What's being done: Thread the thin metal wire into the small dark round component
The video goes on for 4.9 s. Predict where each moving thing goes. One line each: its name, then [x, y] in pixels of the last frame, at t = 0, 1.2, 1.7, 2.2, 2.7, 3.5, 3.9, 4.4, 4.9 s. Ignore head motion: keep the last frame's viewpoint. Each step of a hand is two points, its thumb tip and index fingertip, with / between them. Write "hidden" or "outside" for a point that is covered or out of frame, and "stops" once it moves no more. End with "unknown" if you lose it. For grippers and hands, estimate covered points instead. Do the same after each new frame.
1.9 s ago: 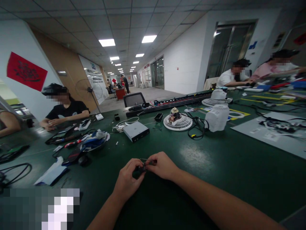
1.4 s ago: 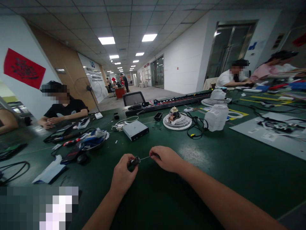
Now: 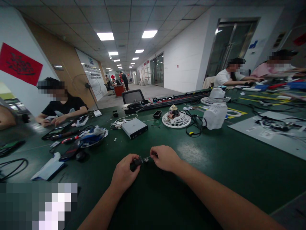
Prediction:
thin metal wire tool with dark handle: [150, 157] [145, 155] [143, 158] [146, 157] [149, 155] [148, 155] [148, 155] [153, 147] [148, 153]
small round metal cap: [146, 160] [142, 160] [141, 161] [139, 160] [137, 158] [139, 159] [141, 161] [148, 162] [146, 161]
left hand: [137, 165]/[139, 159] [139, 166]/[137, 167] [138, 166]/[135, 169] [138, 167]/[135, 170] [134, 163]/[132, 166] [135, 164]/[134, 167] [136, 165]/[135, 168] [134, 164]/[134, 164] [133, 161]/[133, 158]
right hand: [153, 155]/[152, 156] [142, 159]/[142, 158] [142, 162]/[141, 160] [143, 162]/[145, 159] [150, 158]/[151, 155] [150, 155]/[148, 156] [150, 156]/[147, 157] [154, 149]/[155, 151] [149, 156]/[149, 158]

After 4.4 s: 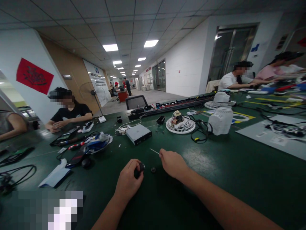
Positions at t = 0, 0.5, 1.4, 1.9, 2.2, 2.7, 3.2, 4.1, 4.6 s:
thin metal wire tool with dark handle: [158, 153] [154, 160] [150, 158] [150, 162] [150, 163] [150, 162] [152, 159] [152, 164] [153, 164]
small round metal cap: [153, 170] [152, 169] [148, 167] [147, 168] [147, 167] [145, 166] [144, 166] [145, 168] [146, 168]
left hand: [140, 172]/[140, 172] [138, 168]/[138, 165] [144, 174]/[142, 174] [144, 174]/[142, 175] [144, 173]/[141, 175] [144, 175]/[141, 181] [140, 171]/[138, 177] [141, 173]/[139, 179] [142, 174]/[141, 179]
right hand: [159, 156]/[160, 158] [154, 163]/[154, 165] [148, 164]/[149, 164] [149, 167]/[149, 167] [149, 167]/[148, 168] [148, 172]/[151, 168] [156, 161]/[152, 161] [156, 164]/[153, 166] [158, 165]/[154, 166]

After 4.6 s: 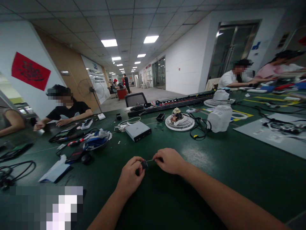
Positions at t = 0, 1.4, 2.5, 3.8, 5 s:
left hand: [142, 170]/[141, 175] [143, 169]/[142, 161] [144, 170]/[140, 172] [146, 172]/[143, 175] [142, 168]/[139, 170]
right hand: [157, 161]/[153, 162] [151, 159]/[150, 157] [146, 168]/[150, 164] [146, 169]/[147, 163] [155, 158]/[151, 159]

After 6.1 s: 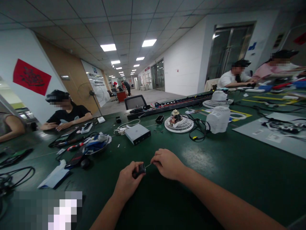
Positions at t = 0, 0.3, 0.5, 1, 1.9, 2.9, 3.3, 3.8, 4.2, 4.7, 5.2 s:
small dark cylindrical component: [139, 171] [140, 170] [140, 169] [133, 167] [142, 169] [143, 169] [137, 167] [138, 170] stops
thin metal wire tool with dark handle: [151, 164] [151, 166] [151, 162] [148, 165] [147, 162] [147, 159] [151, 158] [149, 164] [150, 163] [151, 162] [155, 160]
small round metal cap: [144, 169] [149, 170] [149, 169] [151, 169] [146, 166] [143, 165] [142, 164] [143, 167] [143, 168] hidden hidden
left hand: [143, 174]/[138, 174] [143, 173]/[139, 175] [142, 172]/[138, 173] [135, 169]/[134, 165] [146, 173]/[146, 165] [145, 173]/[146, 166] [141, 169]/[140, 163] [142, 171]/[142, 166] stops
right hand: [155, 162]/[152, 164] [155, 164]/[151, 166] [156, 160]/[154, 163] [150, 173]/[151, 170] [148, 168]/[145, 166] [148, 166]/[149, 164] [156, 159]/[154, 161] [154, 163]/[151, 164] [154, 164]/[152, 165] [155, 161]/[155, 163] [156, 165]/[158, 162]

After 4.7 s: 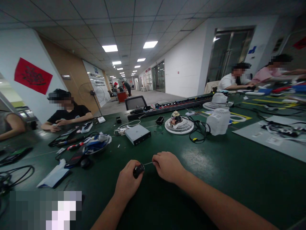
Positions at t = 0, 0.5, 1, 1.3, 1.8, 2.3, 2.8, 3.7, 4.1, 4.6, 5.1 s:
thin metal wire tool with dark handle: [151, 163] [155, 161] [147, 162] [148, 158] [148, 160] [150, 162] [149, 166] [147, 161] [148, 162] [148, 160] [147, 158]
left hand: [141, 171]/[141, 167] [141, 172]/[141, 167] [146, 174]/[146, 167] [144, 174]/[143, 172] [145, 176]/[142, 177] [140, 171]/[136, 170] [141, 172]/[138, 172] [137, 170]/[135, 168] [145, 175]/[140, 175] [144, 174]/[139, 177] [141, 171]/[138, 172]
right hand: [155, 162]/[155, 164] [156, 165]/[158, 162] [147, 168]/[146, 167] [147, 168]/[148, 166] [146, 173]/[149, 166] [155, 162]/[153, 163] [153, 165]/[152, 166] [147, 167]/[145, 168] [146, 169]/[146, 167] [145, 170]/[148, 169] [148, 163]/[148, 161]

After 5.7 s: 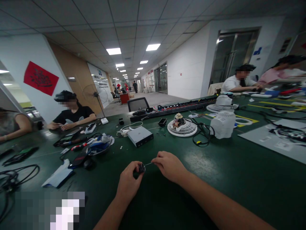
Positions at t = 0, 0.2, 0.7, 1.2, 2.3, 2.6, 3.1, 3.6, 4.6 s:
small dark cylindrical component: [139, 171] [140, 171] [141, 172] [141, 172] [141, 173] [141, 173] [138, 171] [142, 172] [145, 173]
thin metal wire tool with dark handle: [151, 164] [150, 167] [152, 166] [151, 165] [152, 170] [152, 171] [156, 160] [152, 158] [152, 159]
small round metal cap: [143, 168] [144, 169] [146, 170] [145, 170] [146, 172] [149, 171] [156, 169] [151, 162] [148, 171]
left hand: [141, 173]/[139, 174] [141, 173]/[138, 175] [142, 175]/[140, 176] [142, 175]/[140, 176] [142, 175]/[140, 176] [142, 176]/[140, 176] [140, 173]/[138, 174] [144, 175]/[140, 176] [147, 177]/[141, 181]
right hand: [156, 163]/[151, 164] [156, 166]/[152, 167] [157, 165]/[153, 166] [156, 165]/[153, 167] [157, 170]/[154, 171] [158, 170]/[155, 171] [155, 164]/[159, 161] [152, 161]/[151, 167] [148, 172]/[151, 169]

